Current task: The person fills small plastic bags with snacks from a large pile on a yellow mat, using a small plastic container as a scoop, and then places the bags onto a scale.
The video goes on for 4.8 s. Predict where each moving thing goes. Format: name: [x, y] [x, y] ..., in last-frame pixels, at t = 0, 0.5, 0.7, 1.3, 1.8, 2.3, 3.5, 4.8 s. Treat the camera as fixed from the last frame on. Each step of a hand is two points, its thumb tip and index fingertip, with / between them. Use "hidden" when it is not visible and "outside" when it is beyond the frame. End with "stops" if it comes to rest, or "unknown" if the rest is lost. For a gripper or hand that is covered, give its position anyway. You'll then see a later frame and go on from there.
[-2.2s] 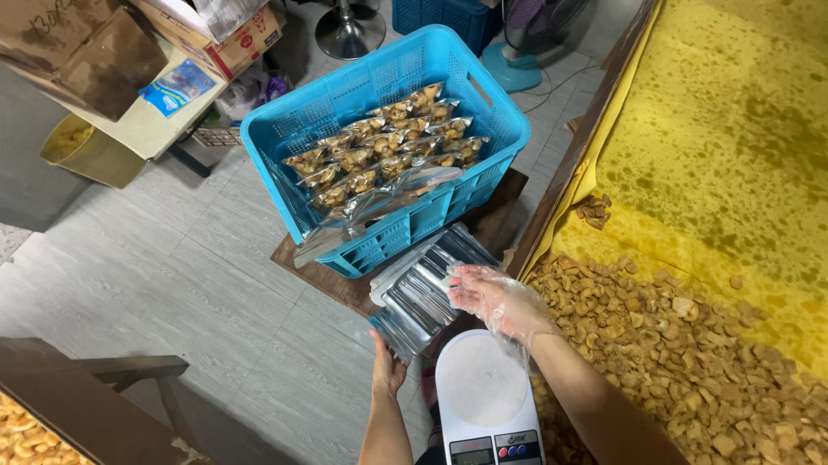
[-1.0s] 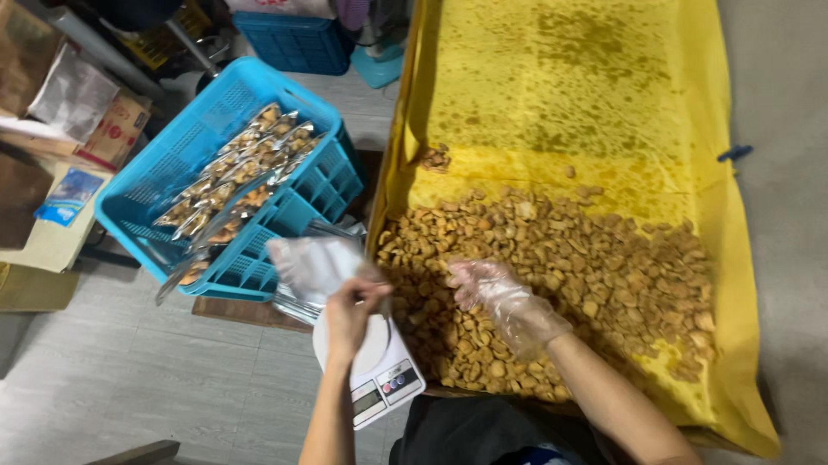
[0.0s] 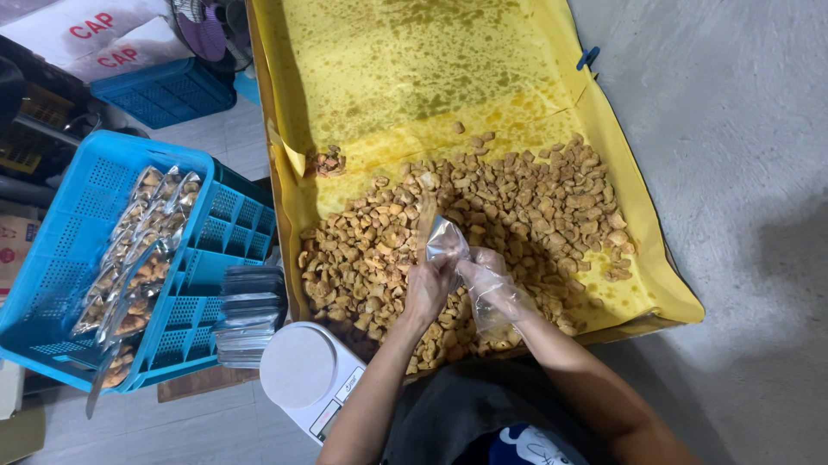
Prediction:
clear and silver plastic pouch: [441, 236] [408, 239] [410, 233] [409, 232] [412, 237] [412, 245] [417, 241] [378, 234]
left hand: [449, 260]/[452, 258] [413, 259]/[406, 220] [410, 274]/[396, 230] [348, 249]/[349, 236] [359, 250]/[359, 252] [369, 249]/[370, 244] [372, 243]/[368, 236] [364, 256]/[359, 217]
right hand: [459, 266]/[449, 260] [431, 252]/[428, 249] [429, 246]/[427, 239] [460, 222]/[448, 218] [494, 259]/[471, 218] [461, 275]/[451, 248] [477, 251]/[447, 240] [462, 277]/[458, 247]

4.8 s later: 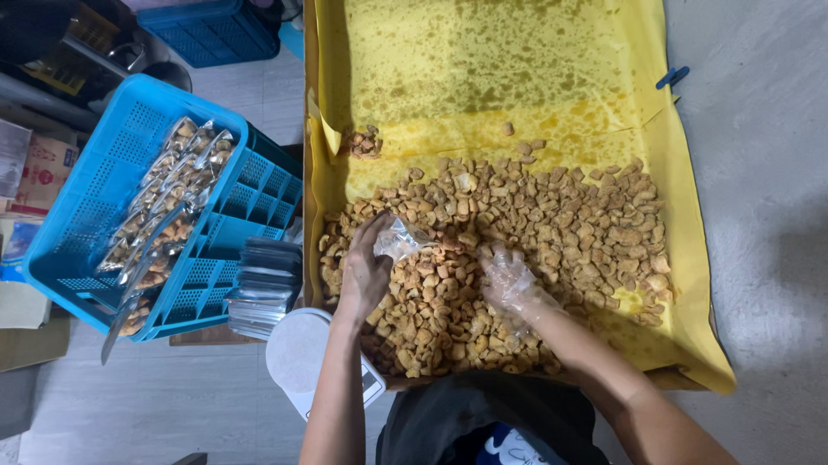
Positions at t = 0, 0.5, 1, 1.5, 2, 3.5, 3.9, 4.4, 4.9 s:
clear and silver plastic pouch: [402, 240] [407, 248] [467, 239] [470, 247] [463, 252] [450, 246] [461, 247] [459, 245] [440, 244]
handful of golden snack pieces: hidden [489, 254] [485, 229] [469, 230] hidden hidden hidden hidden hidden
handful of golden snack pieces: hidden hidden hidden hidden hidden [516, 234] [469, 224] hidden hidden
left hand: [384, 261]/[386, 218] [391, 267]/[390, 220] [465, 267]/[456, 210] [474, 261]/[457, 217] [469, 258]/[460, 213] [444, 260]/[438, 208] [466, 260]/[452, 211] [446, 255]/[451, 214] [426, 251]/[427, 210]
right hand: [481, 288]/[482, 255] [496, 229]/[485, 222] [514, 208]/[482, 180] [519, 185]/[509, 158] [475, 249]/[431, 200] [537, 217]/[507, 207] [481, 186]/[470, 175] [535, 222]/[531, 213] [502, 318]/[506, 293]

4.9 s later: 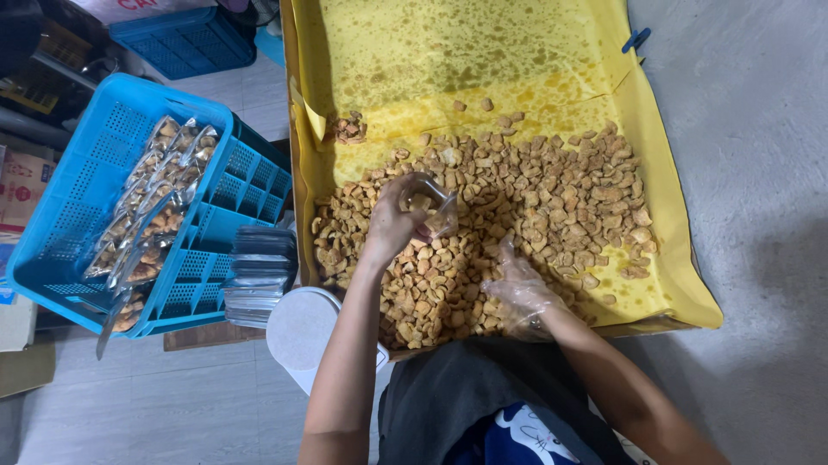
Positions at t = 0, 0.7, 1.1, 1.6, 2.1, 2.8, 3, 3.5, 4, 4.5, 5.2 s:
clear and silver plastic pouch: [432, 207] [431, 204] [440, 209] [442, 208] [432, 207] [416, 214] [415, 215] [436, 215] [436, 216] [431, 215] [417, 215]
handful of golden snack pieces: hidden [484, 250] [457, 178] hidden hidden hidden hidden hidden hidden hidden hidden
left hand: [419, 214]/[417, 176] [423, 225]/[419, 181] [438, 223]/[429, 171] [440, 223]/[436, 172] [427, 222]/[420, 173] [406, 230]/[401, 181] [408, 232]/[402, 181] [433, 230]/[426, 184] [427, 232]/[426, 180] [423, 230]/[424, 182] [407, 228]/[406, 179]
right hand: [498, 285]/[499, 263] [477, 252]/[478, 237] [487, 160]/[466, 148] [445, 202]/[417, 175] [496, 218]/[490, 222] [487, 295]/[469, 269] [478, 261]/[469, 254] [414, 190]/[403, 171] [478, 207]/[431, 201] [444, 204]/[434, 211] [440, 201]/[405, 188]

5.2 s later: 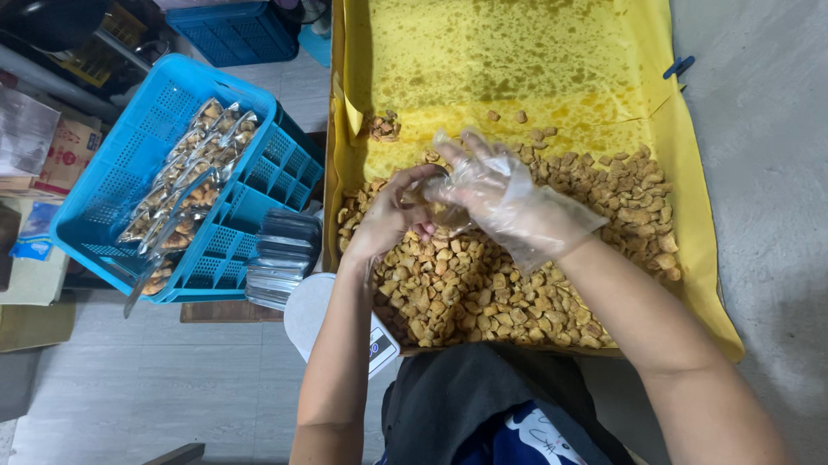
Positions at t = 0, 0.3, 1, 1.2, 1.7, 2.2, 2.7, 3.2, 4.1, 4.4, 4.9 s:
clear and silver plastic pouch: [439, 207] [405, 225] [266, 322] [260, 329] [258, 330] [266, 310] [333, 177] [372, 71] [379, 34] [402, 85] [406, 143]
left hand: [428, 218]/[432, 171] [379, 226]/[379, 185] [248, 336]/[227, 300] [239, 339]/[222, 310] [242, 363]/[161, 330] [269, 320]/[259, 316] [260, 144]/[250, 159] [400, 139]/[336, 82] [408, 135]/[263, 67] [439, 162]/[347, 84] [414, 202]/[340, 140]
right hand: [463, 196]/[430, 180] [458, 181]/[430, 164] [419, 251]/[391, 240] [414, 258]/[395, 248] [421, 258]/[407, 250] [420, 283]/[409, 267] [426, 215]/[400, 207] [455, 163]/[427, 151] [466, 146]/[436, 130] [469, 166]/[433, 157] [462, 201]/[439, 182]

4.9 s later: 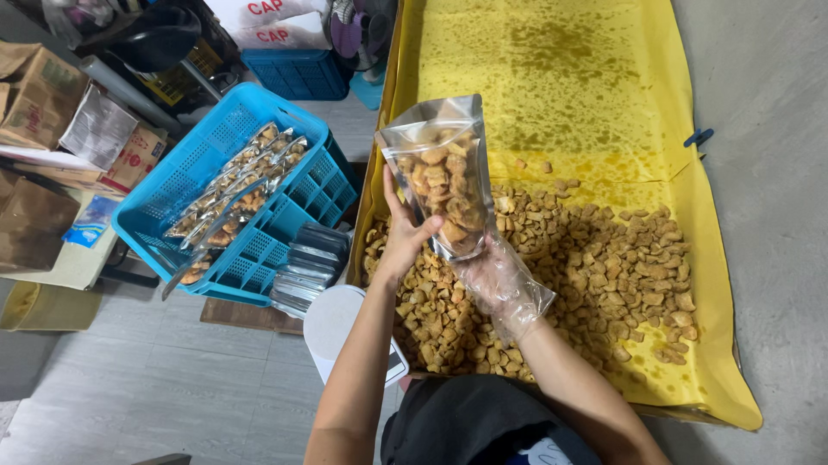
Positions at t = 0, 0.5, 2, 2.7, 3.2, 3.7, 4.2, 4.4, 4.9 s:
clear and silver plastic pouch: [444, 178] [456, 217] [450, 240] [437, 242] [427, 246] [437, 251] [383, 273] [326, 306] [295, 326]
left hand: [446, 225]/[387, 170] [408, 204]/[408, 189] [437, 246]/[441, 211] [420, 246]/[428, 214] [413, 250]/[416, 218] [431, 252]/[435, 223] [364, 283]/[369, 248] [306, 318]/[305, 282] [266, 330]/[268, 314]
right hand: [486, 234]/[467, 218] [509, 231]/[479, 212] [504, 232]/[488, 201] [511, 266]/[509, 277] [466, 307]/[471, 308] [444, 238]/[430, 226] [469, 230]/[463, 221] [440, 254]/[435, 248] [418, 283]/[413, 274]

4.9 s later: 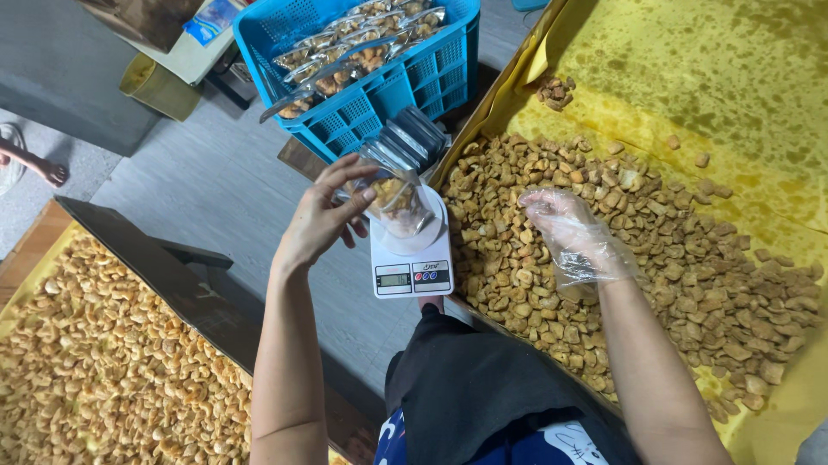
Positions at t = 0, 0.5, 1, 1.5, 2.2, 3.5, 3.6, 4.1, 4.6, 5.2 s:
clear and silver plastic pouch: [395, 200] [393, 202] [400, 197] [489, 153] [605, 178] [600, 182] [603, 187] [556, 275] [512, 275] [506, 262]
left hand: [368, 192]/[372, 175] [380, 224]/[352, 148] [392, 224]/[383, 198] [449, 100]/[432, 108] [586, 155]/[588, 154] [622, 138]/[602, 135] [608, 141]/[590, 133] [559, 210]/[549, 202] [550, 205]/[544, 202] [468, 205]/[452, 205]
right hand: [525, 213]/[522, 201] [530, 214]/[528, 205] [537, 213]/[536, 205] [548, 246]/[527, 233] [659, 226]/[635, 205] [610, 252]/[582, 227] [621, 269]/[597, 243] [660, 209]/[614, 186] [555, 208]/[546, 200] [549, 203]/[539, 196]

